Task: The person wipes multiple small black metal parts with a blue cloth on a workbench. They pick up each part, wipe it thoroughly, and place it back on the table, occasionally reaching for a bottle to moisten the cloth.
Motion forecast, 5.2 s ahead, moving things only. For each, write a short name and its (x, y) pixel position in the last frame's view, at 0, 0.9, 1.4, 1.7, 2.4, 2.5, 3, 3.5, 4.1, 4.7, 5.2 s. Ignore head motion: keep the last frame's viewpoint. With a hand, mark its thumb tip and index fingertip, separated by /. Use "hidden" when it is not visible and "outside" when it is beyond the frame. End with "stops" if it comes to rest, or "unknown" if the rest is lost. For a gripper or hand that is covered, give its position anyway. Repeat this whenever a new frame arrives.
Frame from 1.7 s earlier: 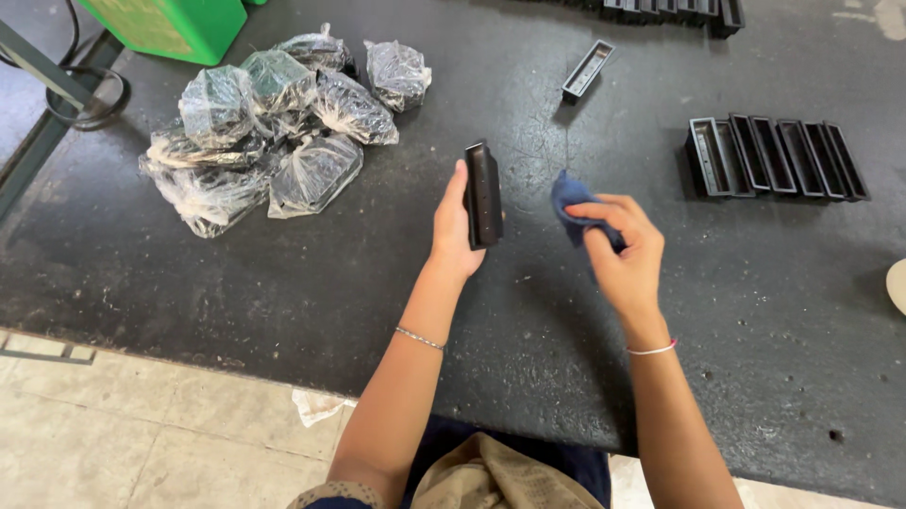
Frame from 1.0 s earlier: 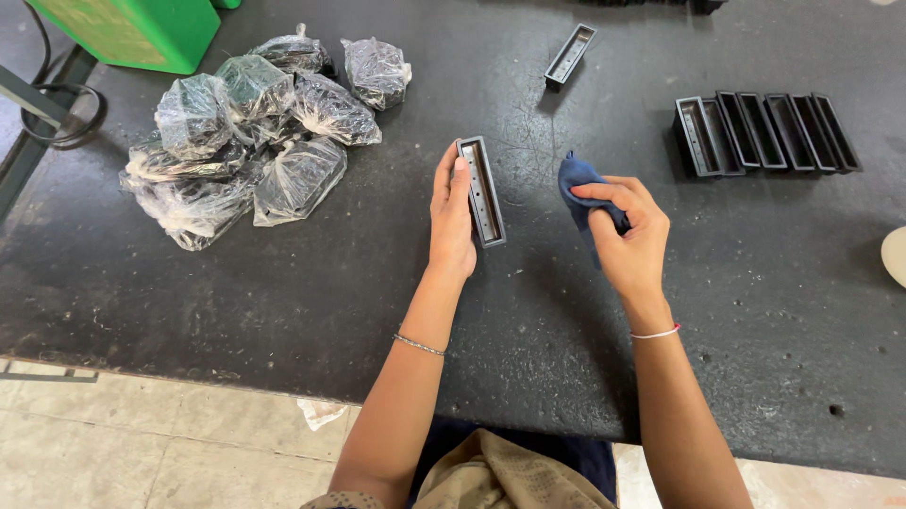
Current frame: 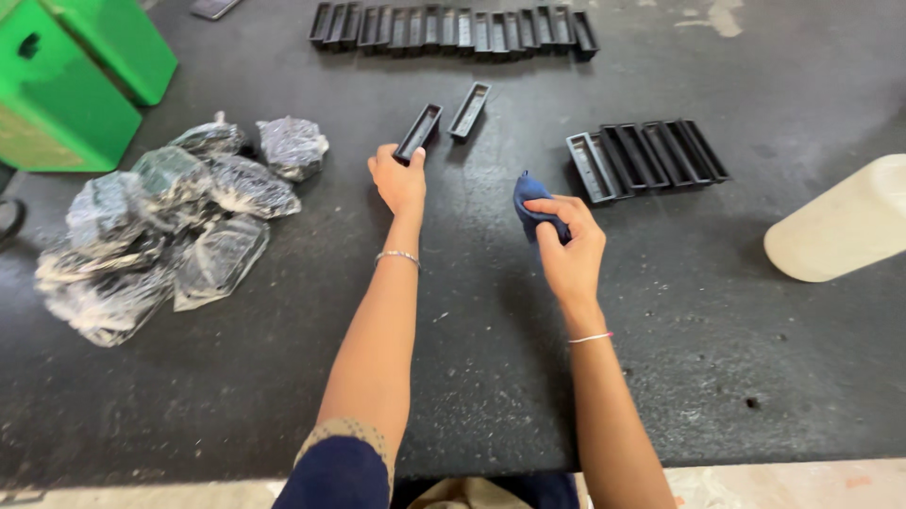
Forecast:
blue cloth: (535, 205) (637, 212) (509, 220) (469, 214) (467, 218) (458, 222) (396, 260) (422, 249) (423, 279) (462, 230) (500, 228)
black rectangular hollow part: (418, 134) (451, 99) stops
black rectangular hollow part: (589, 168) (578, 175) (447, 255) (454, 277) (462, 281) (452, 281) (408, 241) (426, 255) (352, 232) (438, 273) (454, 275)
left hand: (421, 145)/(396, 143) (582, 163)/(566, 169) (435, 231)/(446, 222) (451, 239)/(467, 224) (461, 239)/(473, 229) (449, 235)/(462, 224) (387, 215)/(403, 197) (409, 224)/(426, 207) (344, 220)/(339, 199) (435, 234)/(443, 217) (457, 248)/(461, 230)
right hand: (546, 224)/(533, 203) (644, 218)/(655, 194) (516, 229)/(513, 205) (475, 236)/(465, 215) (482, 242)/(467, 224) (472, 252)/(455, 235) (428, 286)/(403, 270) (449, 270)/(428, 256) (430, 281)/(426, 256) (460, 251)/(460, 235) (494, 233)/(502, 213)

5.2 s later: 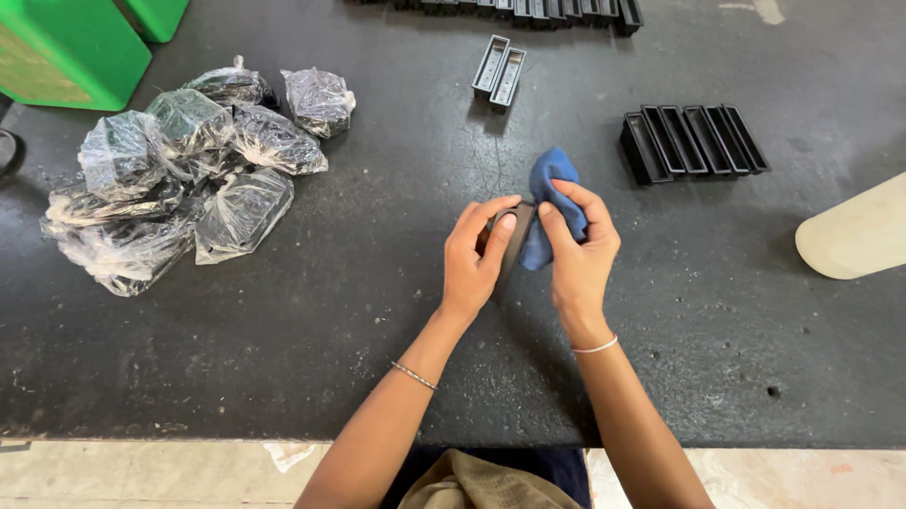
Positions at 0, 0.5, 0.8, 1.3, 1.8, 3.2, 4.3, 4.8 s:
blue cloth: (552, 202) (551, 204) (556, 210) (538, 205) (479, 222) (524, 208) (461, 221) (485, 221)
black rectangular hollow part: (508, 246) (509, 249) (488, 233) (476, 231) (454, 221) (444, 215) (372, 198) (390, 207)
left hand: (509, 219)/(514, 201) (511, 221)/(515, 201) (465, 196)/(483, 178) (462, 196)/(485, 179) (439, 186)/(456, 166) (423, 179)/(446, 165) (322, 191)/(326, 169) (353, 201)/(378, 180)
right hand: (546, 206)/(555, 187) (545, 208)/(551, 188) (551, 211)/(557, 191) (535, 209)/(541, 185) (478, 249)/(468, 221) (521, 214)/(521, 186) (473, 262)/(453, 225) (496, 247)/(478, 215)

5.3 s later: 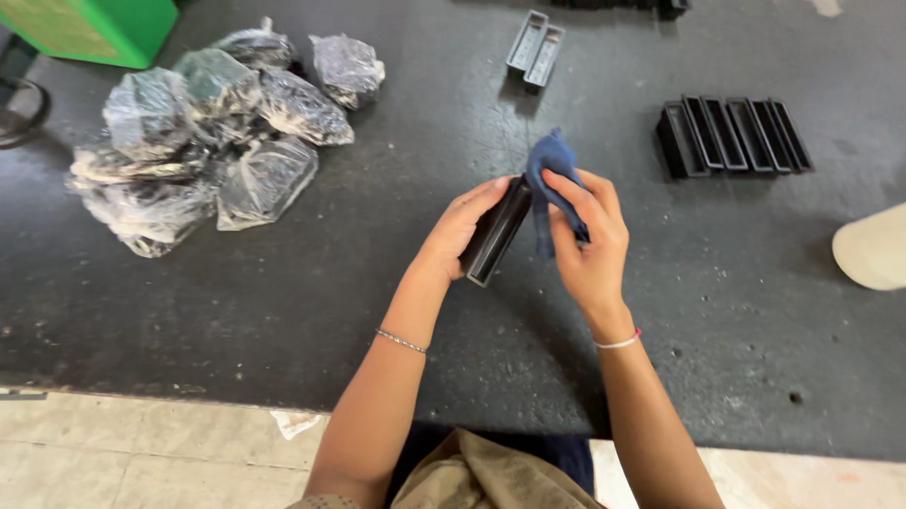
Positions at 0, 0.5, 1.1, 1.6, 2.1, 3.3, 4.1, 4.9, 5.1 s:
blue cloth: (553, 178) (440, 308) (622, 185) (638, 182) (654, 177) (704, 183) (558, 169) (574, 170) (517, 190)
black rectangular hollow part: (497, 230) (478, 213) (459, 206) (467, 181) (465, 70) (508, 30) stops
black rectangular hollow part: (682, 140) (682, 140) (682, 140) (682, 140) (682, 140) (587, 172) (520, 225) (535, 226) (506, 203)
left hand: (501, 183)/(520, 183) (478, 166)/(496, 182) (462, 169)/(497, 165) (441, 151)/(443, 130) (462, 85)/(453, 77) (567, 160)/(565, 165) (521, 189)/(533, 170) (534, 192)/(547, 174) (495, 175)/(507, 150)
right hand: (554, 206)/(549, 177) (481, 321)/(446, 314) (626, 190)/(635, 157) (641, 187)/(652, 155) (656, 183)/(666, 155) (710, 189)/(727, 162) (556, 205)/(546, 175) (579, 201)/(573, 173) (525, 220)/(515, 199)

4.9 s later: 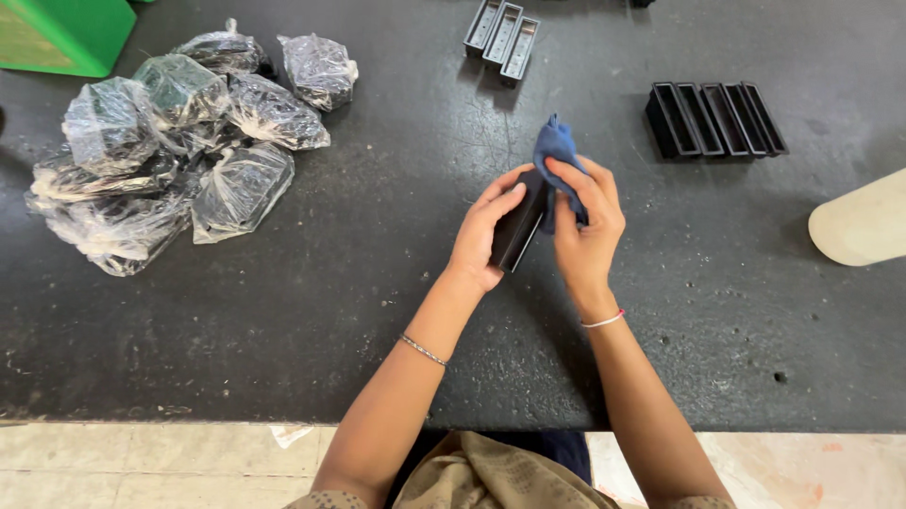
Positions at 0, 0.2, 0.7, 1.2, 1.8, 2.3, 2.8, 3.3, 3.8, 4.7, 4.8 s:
blue cloth: (558, 164) (501, 187) (479, 227) (561, 178) (564, 178) (549, 184) (490, 202) (549, 184) (502, 192) (541, 183) (551, 179)
black rectangular hollow part: (521, 222) (491, 200) (449, 173) (470, 184) (468, 182) (486, 194) (493, 201) (486, 190) (475, 175) (455, 180) (474, 188)
left hand: (518, 188)/(531, 169) (479, 173)/(489, 147) (429, 156)/(447, 133) (458, 162)/(482, 155) (456, 166)/(478, 159) (472, 164)/(483, 148) (484, 170)/(494, 148) (467, 160)/(470, 130) (472, 164)/(456, 131) (437, 145)/(476, 131) (452, 149)/(491, 138)
right hand: (564, 195)/(556, 167) (511, 217)/(500, 197) (498, 248)/(483, 235) (562, 191)/(563, 167) (565, 188)/(566, 166) (553, 192)/(550, 171) (508, 232)/(493, 212) (548, 199)/(546, 169) (501, 222)/(500, 183) (540, 202)/(542, 169) (548, 197)/(553, 163)

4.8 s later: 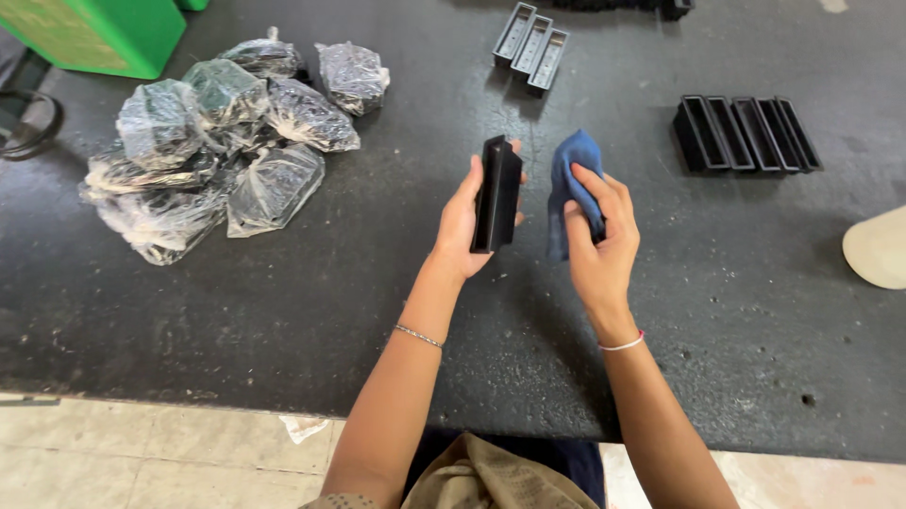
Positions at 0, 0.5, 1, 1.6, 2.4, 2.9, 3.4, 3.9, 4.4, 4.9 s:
blue cloth: (575, 187) (570, 191) (486, 252) (523, 220) (524, 222) (530, 216) (554, 212) (544, 220) (514, 238) (580, 203)
black rectangular hollow part: (497, 194) (526, 216) (434, 173) (438, 177) (439, 179) (497, 203) (523, 215) (519, 213) (477, 196) (541, 228)
left hand: (477, 155)/(516, 145) (520, 178)/(544, 166) (404, 142)/(412, 114) (409, 148)/(418, 125) (413, 145)/(419, 136) (472, 162)/(499, 168) (526, 178)/(523, 176) (517, 172)/(515, 171) (459, 157)/(465, 161) (546, 187)/(546, 186)
right hand: (571, 205)/(577, 171) (563, 208)/(569, 174) (510, 269)/(485, 252) (538, 241)/(519, 220) (537, 238)/(521, 221) (517, 229)/(528, 192) (536, 217)/(557, 187) (533, 218)/(550, 190) (498, 241)/(511, 209) (569, 200)/(587, 177)

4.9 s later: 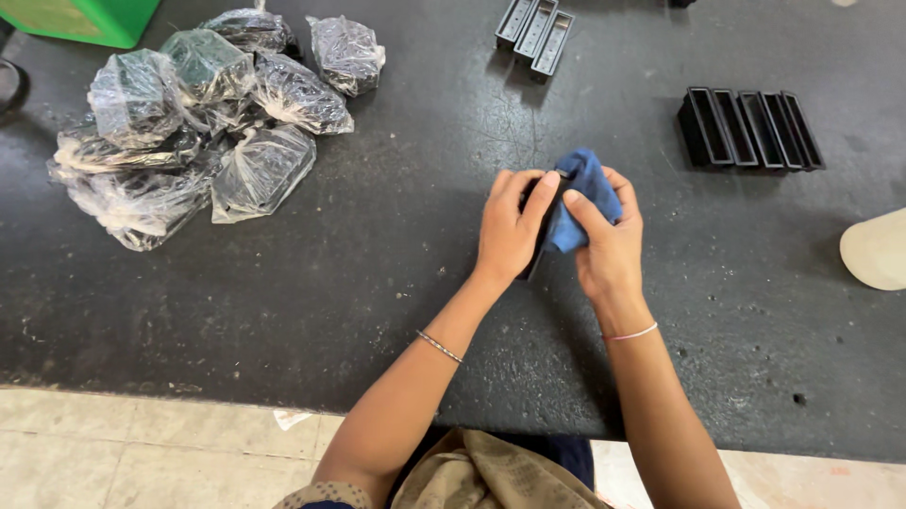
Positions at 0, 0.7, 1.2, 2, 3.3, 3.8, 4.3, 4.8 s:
blue cloth: (583, 198) (546, 215) (552, 211) (560, 190) (540, 195) (544, 195) (552, 195) (813, 224)
black rectangular hollow part: (542, 223) (436, 170) (454, 175) (515, 216) (439, 172) (441, 168) (379, 143) (398, 146)
left hand: (549, 181)/(548, 180) (403, 129)/(446, 131) (423, 132)/(467, 134) (518, 161)/(525, 170) (407, 133)/(446, 131) (400, 134)/(438, 136) (373, 136)/(339, 114) (473, 158)/(453, 104)
right hand: (572, 196)/(592, 171) (534, 217)/(550, 188) (540, 213)/(558, 185) (548, 208)/(567, 170) (538, 219)/(536, 191) (538, 217)/(540, 190) (544, 214)/(547, 187) (806, 211)/(848, 206)

